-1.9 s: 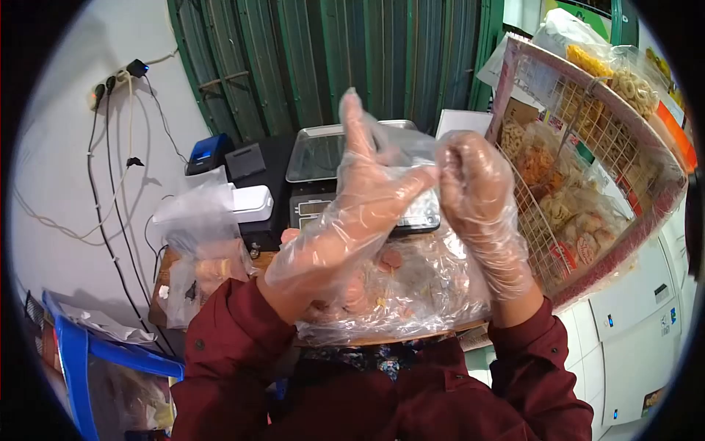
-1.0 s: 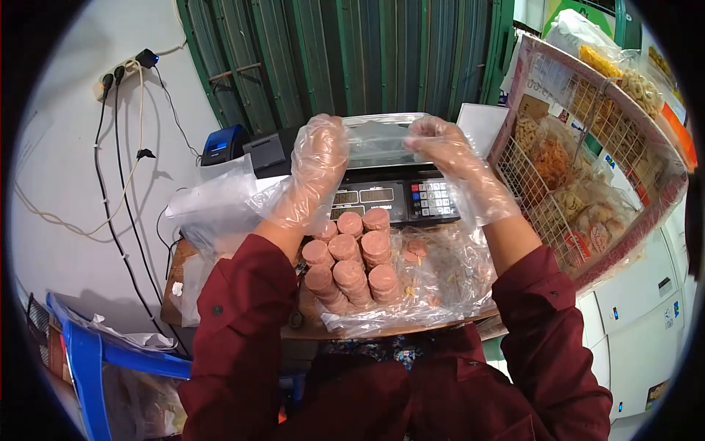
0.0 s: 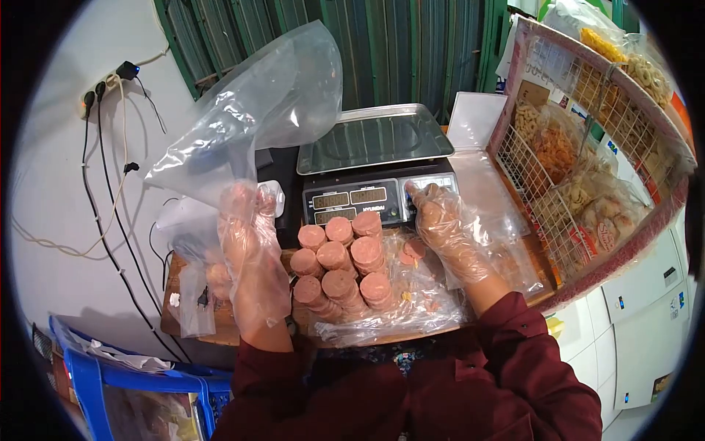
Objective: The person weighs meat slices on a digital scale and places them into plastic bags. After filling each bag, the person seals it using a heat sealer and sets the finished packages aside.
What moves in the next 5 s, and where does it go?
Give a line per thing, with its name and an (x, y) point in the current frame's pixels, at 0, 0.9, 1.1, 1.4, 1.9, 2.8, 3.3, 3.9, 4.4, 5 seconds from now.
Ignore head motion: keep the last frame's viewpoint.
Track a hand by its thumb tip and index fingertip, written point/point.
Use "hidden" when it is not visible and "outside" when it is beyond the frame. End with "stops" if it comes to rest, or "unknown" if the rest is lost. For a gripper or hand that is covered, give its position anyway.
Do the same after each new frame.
clear plastic bag: (256, 110) (333, 137) (450, 207) (496, 220) (493, 192) stops
left hand: (237, 188)/(239, 182) (289, 205)/(288, 206) (389, 230)/(392, 209) (418, 270)/(424, 220) (337, 189)/(350, 172) (323, 177)/(321, 176) (323, 172)/(318, 175) (327, 163)/(325, 161) (342, 154)/(331, 161) (336, 158)/(329, 160)
right hand: (422, 206)/(412, 186) (467, 162)/(446, 162) (522, 185)/(496, 158) (525, 222)/(534, 189) (451, 203)/(437, 182) (434, 161)/(428, 155) (431, 160)/(429, 158) (419, 149)/(418, 144) (404, 156)/(400, 145) (397, 153)/(403, 157)

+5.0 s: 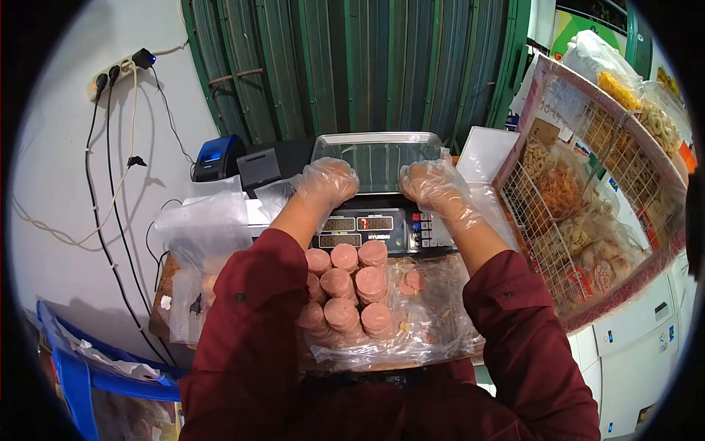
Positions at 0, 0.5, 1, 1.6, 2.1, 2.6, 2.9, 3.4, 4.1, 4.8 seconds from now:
left hand: (347, 181)/(339, 182) (346, 187)/(344, 162) (330, 209)/(337, 199) (326, 215)/(330, 209) (326, 214)/(331, 205) (328, 216)/(334, 209) stops
right hand: (408, 183)/(412, 187) (406, 186)/(413, 160) (423, 208)/(429, 184) (421, 216)/(420, 190) unknown

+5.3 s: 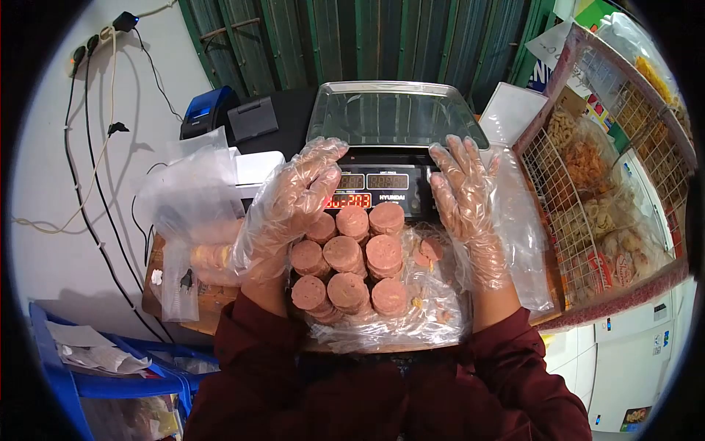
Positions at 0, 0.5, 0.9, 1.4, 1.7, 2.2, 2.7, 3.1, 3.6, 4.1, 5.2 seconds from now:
clear plastic bag: (521, 226) (521, 226) (521, 226) (521, 226) (521, 226) (517, 246) (521, 238) (590, 178) (401, 114) (405, 124) (405, 124)
left hand: (333, 173)/(336, 167) (333, 173)/(337, 169) (331, 173)/(336, 167) (331, 167)/(337, 147) (327, 160)/(336, 129) (492, 333)/(502, 317) (515, 311)/(518, 297) (638, 258)/(645, 215) (378, 152)/(374, 132) (277, 129)/(313, 110) (318, 175)/(330, 142)
right hand: (436, 180)/(437, 151) (436, 180)/(437, 152) (436, 180)/(438, 152) (443, 171)/(444, 144) (536, 158)/(518, 136) (511, 323)/(519, 288) (535, 290)/(536, 280) (607, 186)/(607, 188) (417, 150)/(406, 131) (517, 183)/(521, 151) (472, 202)/(483, 162)

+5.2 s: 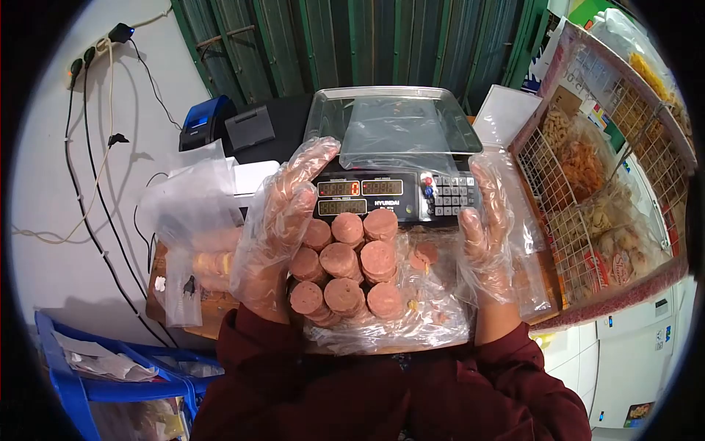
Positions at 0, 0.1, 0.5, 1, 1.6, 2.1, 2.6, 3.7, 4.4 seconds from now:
clear plastic bag: (394, 132) (394, 132) (394, 132) (399, 132) (403, 123) (407, 114) (421, 115) (450, 165) (420, 139)
left hand: (311, 186)/(323, 153) (313, 188)/(324, 154) (314, 184)/(325, 152) (373, 162)/(376, 134) (380, 119)/(368, 119) (353, 99)/(349, 95) (388, 96)/(385, 88) (384, 122)/(417, 137) (375, 89)/(384, 116)
right hand: (463, 208)/(474, 167) (462, 206)/(473, 167) (464, 193)/(477, 165) (417, 171)/(422, 140) (426, 128)/(432, 123) (446, 100)/(441, 95) (460, 108)/(455, 95) (459, 118)/(451, 121) (488, 104)/(464, 103)

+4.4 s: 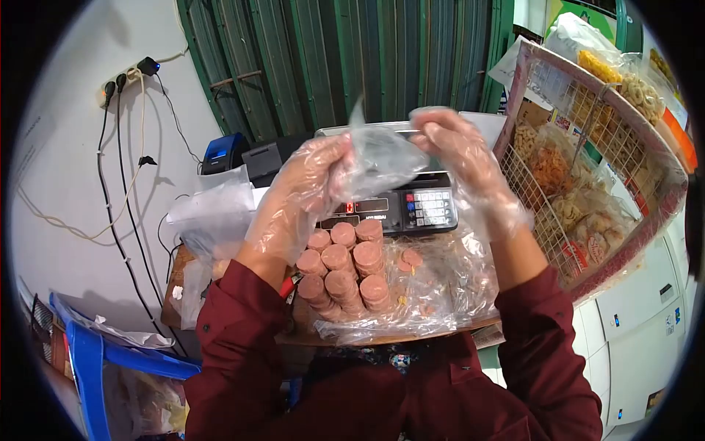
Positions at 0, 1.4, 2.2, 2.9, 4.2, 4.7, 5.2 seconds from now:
clear plastic bag: (380, 154) (372, 110) (369, 142) (371, 145) (378, 140) (380, 143) (384, 145)
left hand: (352, 126)/(358, 142) (349, 150)/(353, 146) (338, 136)/(338, 138) (355, 154)/(351, 147) (366, 120)/(383, 142) (336, 109)/(365, 142) (346, 120)/(377, 145)
right hand: (427, 126)/(415, 128) (363, 139)/(362, 110) (355, 168)/(349, 138) (366, 168)/(372, 163) (373, 131)/(358, 143) (387, 168)/(377, 140) (384, 131)/(373, 140)

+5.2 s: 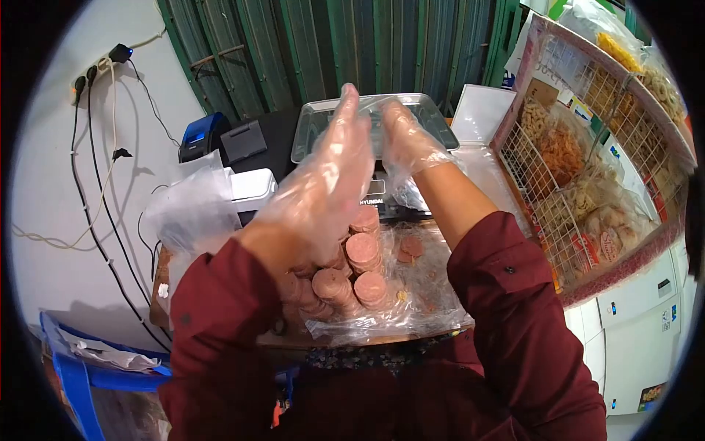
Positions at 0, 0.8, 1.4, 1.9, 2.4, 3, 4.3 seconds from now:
clear plastic bag: (380, 119) (365, 131) (371, 136) (370, 132) (370, 132) (370, 123) (368, 126)
small stack of pink meat slices: (365, 217) (365, 217) (363, 220) (363, 217) (366, 143) (367, 130) hidden
left hand: (335, 90)/(372, 119) (337, 132)/(334, 113) (337, 134)/(331, 122) (343, 221)/(344, 207) (355, 144)/(353, 133) (338, 89)/(360, 105) (325, 88)/(346, 108)
right hand: (380, 103)/(367, 114) (367, 128)/(363, 135) (380, 229)/(360, 209) (376, 228)/(368, 199) (371, 138)/(369, 134) (349, 127)/(349, 127) (348, 137)/(351, 138)

